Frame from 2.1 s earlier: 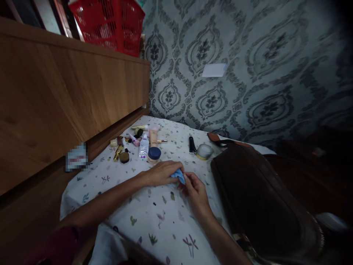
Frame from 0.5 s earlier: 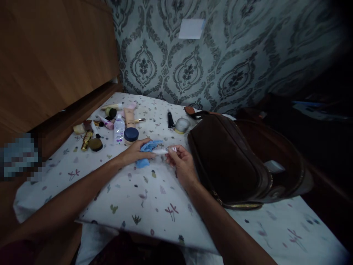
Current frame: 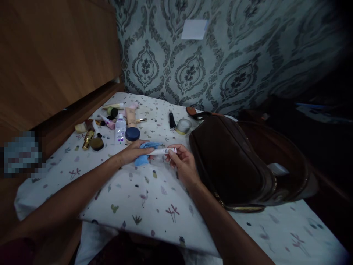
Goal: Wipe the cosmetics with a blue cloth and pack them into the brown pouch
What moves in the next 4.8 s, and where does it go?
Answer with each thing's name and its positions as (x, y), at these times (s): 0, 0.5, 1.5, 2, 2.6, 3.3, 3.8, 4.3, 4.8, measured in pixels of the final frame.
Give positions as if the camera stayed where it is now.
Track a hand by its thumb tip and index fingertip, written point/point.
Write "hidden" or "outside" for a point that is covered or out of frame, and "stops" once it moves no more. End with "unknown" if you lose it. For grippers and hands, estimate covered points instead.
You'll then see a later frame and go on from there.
blue cloth: (145, 153) (145, 152) (151, 154) (154, 155) (154, 157) (151, 153) (158, 161) (177, 158) (256, 184)
white cosmetic tube with white cap: (163, 151) (164, 151) (153, 151) (160, 146) (173, 150) (160, 153) (179, 150) (209, 155) outside
right hand: (168, 149)/(168, 150) (167, 151)/(168, 150) (152, 162)/(154, 166) (159, 156)/(165, 166) (183, 144)/(181, 143) (160, 159)/(159, 159) (168, 153)/(172, 151) (220, 149)/(216, 142) outside

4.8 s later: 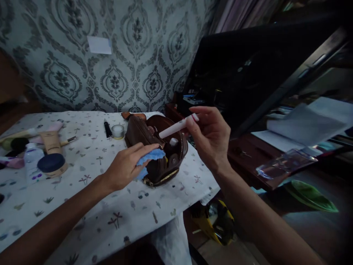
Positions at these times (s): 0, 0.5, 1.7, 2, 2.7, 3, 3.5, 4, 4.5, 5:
blue cloth: (148, 160) (148, 162) (170, 135) (171, 139) (171, 145) (172, 146) (174, 146) (164, 136) (168, 136) (171, 136)
white cosmetic tube with white cap: (178, 127) (174, 142) hidden hidden hidden hidden hidden hidden hidden hidden
left hand: (149, 156)/(158, 144) (146, 160)/(159, 147) (163, 135)/(166, 134) (169, 140)/(169, 140) (169, 147)/(172, 142) (168, 147)/(173, 144) (165, 148)/(168, 147) (166, 138)/(164, 138) (166, 138)/(165, 140) (167, 139)/(166, 142)
right hand: (186, 118)/(187, 113) (174, 140)/(172, 137) (171, 140)/(171, 135) (173, 142)/(169, 128) (171, 143)/(167, 124) (170, 144)/(167, 125) (173, 146)/(170, 138) (178, 144)/(174, 145) (175, 144)/(171, 143) (173, 142)/(174, 143)

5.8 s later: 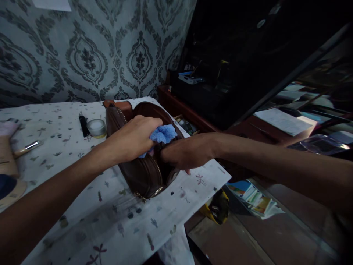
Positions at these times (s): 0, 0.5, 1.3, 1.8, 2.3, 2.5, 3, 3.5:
blue cloth: (162, 135) (163, 136) (149, 127) (144, 123) (148, 114) (148, 114) (137, 107) (148, 145)
left hand: (152, 138)/(156, 141) (154, 138)/(155, 142) (147, 130)/(146, 133) (142, 125)/(139, 130) (151, 112)/(150, 112) (149, 114)/(148, 113) (142, 105)/(143, 107) (135, 142)/(141, 144)
right hand: (176, 165)/(174, 177) (173, 165)/(173, 175) (172, 138)/(166, 141) (173, 139)/(168, 142) (175, 140)/(171, 144) (175, 140)/(170, 143) (175, 140)/(172, 145) (147, 124)/(149, 125)

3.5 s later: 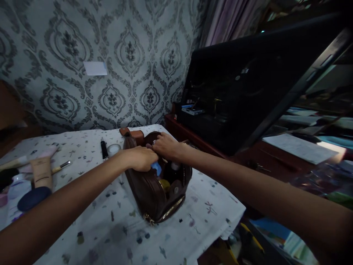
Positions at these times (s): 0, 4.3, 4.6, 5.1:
blue cloth: (157, 168) outside (70, 217) (72, 219)
left hand: (146, 165)/(150, 167) outside/(37, 253) (68, 225)/(75, 209) (72, 222)/(77, 214)
right hand: (155, 149)/(157, 150) (65, 202)/(58, 201) (68, 174)/(62, 168) (44, 168)/(42, 163)

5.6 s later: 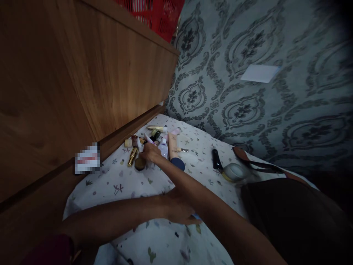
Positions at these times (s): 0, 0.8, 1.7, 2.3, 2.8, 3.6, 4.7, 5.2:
blue cloth: (201, 208) (198, 203) (200, 203) (215, 212) (199, 204) (195, 206) (223, 206) (196, 207)
white tube with black cap: (140, 145) (199, 175) (224, 216) (227, 216) (230, 216) (233, 217) (242, 225) (243, 219)
right hand: (142, 155)/(142, 152) (215, 186)/(212, 186) (239, 215)/(236, 214) (232, 218)/(228, 219) (243, 219)/(237, 211) (251, 222)/(242, 214) (250, 225)/(243, 226) (278, 224)/(263, 225)

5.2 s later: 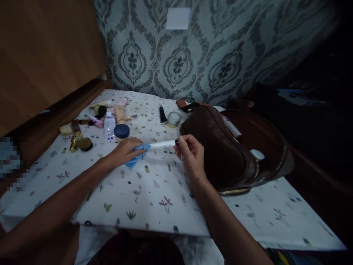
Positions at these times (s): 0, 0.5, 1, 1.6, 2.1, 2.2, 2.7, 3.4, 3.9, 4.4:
blue cloth: (137, 155) (135, 155) (166, 156) (224, 158) (233, 160) (231, 161) (229, 164) (229, 160) stops
white tube with black cap: (164, 144) (158, 142) (176, 140) (347, 151) (336, 167) (334, 167) (318, 159) (277, 160) (257, 158) (256, 160)
left hand: (148, 149)/(141, 154) (146, 140)/(142, 147) unknown
right hand: (178, 136)/(177, 142) (173, 139)/(173, 141) (189, 145)/(185, 142) outside outside outside outside (295, 158)/(288, 160) (266, 150)/(265, 152) (263, 152)/(256, 154)

